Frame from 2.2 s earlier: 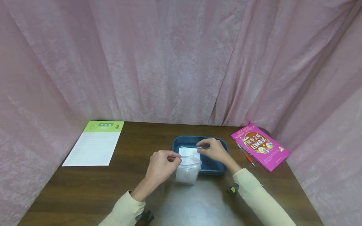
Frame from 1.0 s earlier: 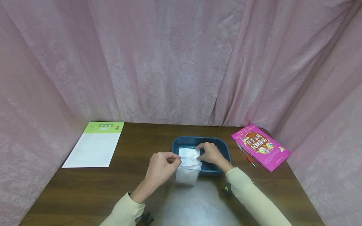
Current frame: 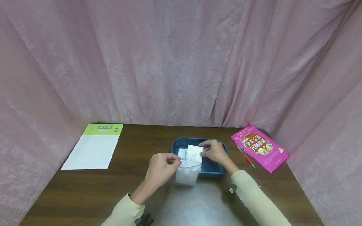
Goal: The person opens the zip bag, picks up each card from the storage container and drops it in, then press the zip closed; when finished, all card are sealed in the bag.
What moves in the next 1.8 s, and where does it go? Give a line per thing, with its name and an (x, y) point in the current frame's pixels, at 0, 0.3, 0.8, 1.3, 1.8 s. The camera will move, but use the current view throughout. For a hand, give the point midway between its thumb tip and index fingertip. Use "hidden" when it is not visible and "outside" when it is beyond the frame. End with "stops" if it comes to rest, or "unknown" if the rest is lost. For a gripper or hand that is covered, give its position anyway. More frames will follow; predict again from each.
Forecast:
white printed card: (194, 155) (195, 155) (196, 153) (197, 148) (197, 144)
right hand: (198, 150) (198, 149) (200, 145) (202, 140) (203, 136)

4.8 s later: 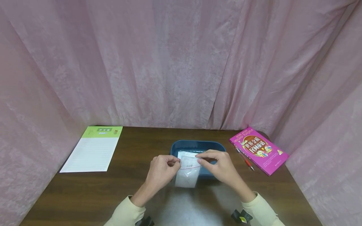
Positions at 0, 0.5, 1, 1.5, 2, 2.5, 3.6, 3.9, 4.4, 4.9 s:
right hand: (194, 158) (194, 160) (196, 154) (195, 150) (194, 154) (194, 156) (193, 157) (193, 156) (194, 153) (195, 151)

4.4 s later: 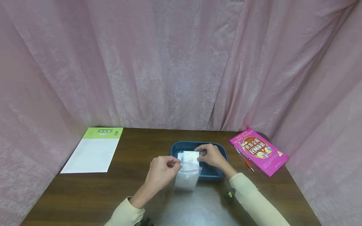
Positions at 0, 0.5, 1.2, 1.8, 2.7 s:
white printed card: (191, 159) (193, 158) (195, 154) (197, 147) (196, 150)
right hand: (194, 155) (195, 152) (198, 145) (203, 140) (204, 143)

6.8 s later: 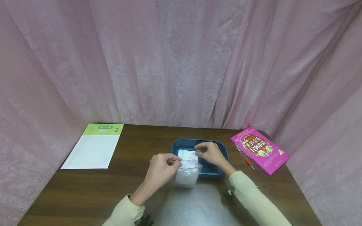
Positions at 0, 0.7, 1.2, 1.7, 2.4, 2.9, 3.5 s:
white printed card: (188, 156) (188, 156) (190, 156) (191, 157) (192, 157) (193, 155) (195, 148)
right hand: (193, 151) (193, 154) (193, 155) (193, 153) (195, 151) (197, 146) (201, 140)

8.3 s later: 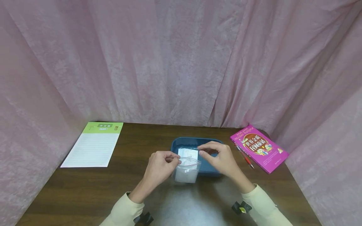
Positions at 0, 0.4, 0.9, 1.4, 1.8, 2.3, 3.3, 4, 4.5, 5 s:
white printed card: (188, 154) (188, 154) (188, 154) (188, 154) (188, 154) (189, 154) (191, 155) (192, 155) (193, 152) (193, 147)
right hand: (197, 151) (195, 148) (193, 149) (193, 150) (192, 152) (192, 153) (193, 151) (195, 150) (197, 144) (198, 139)

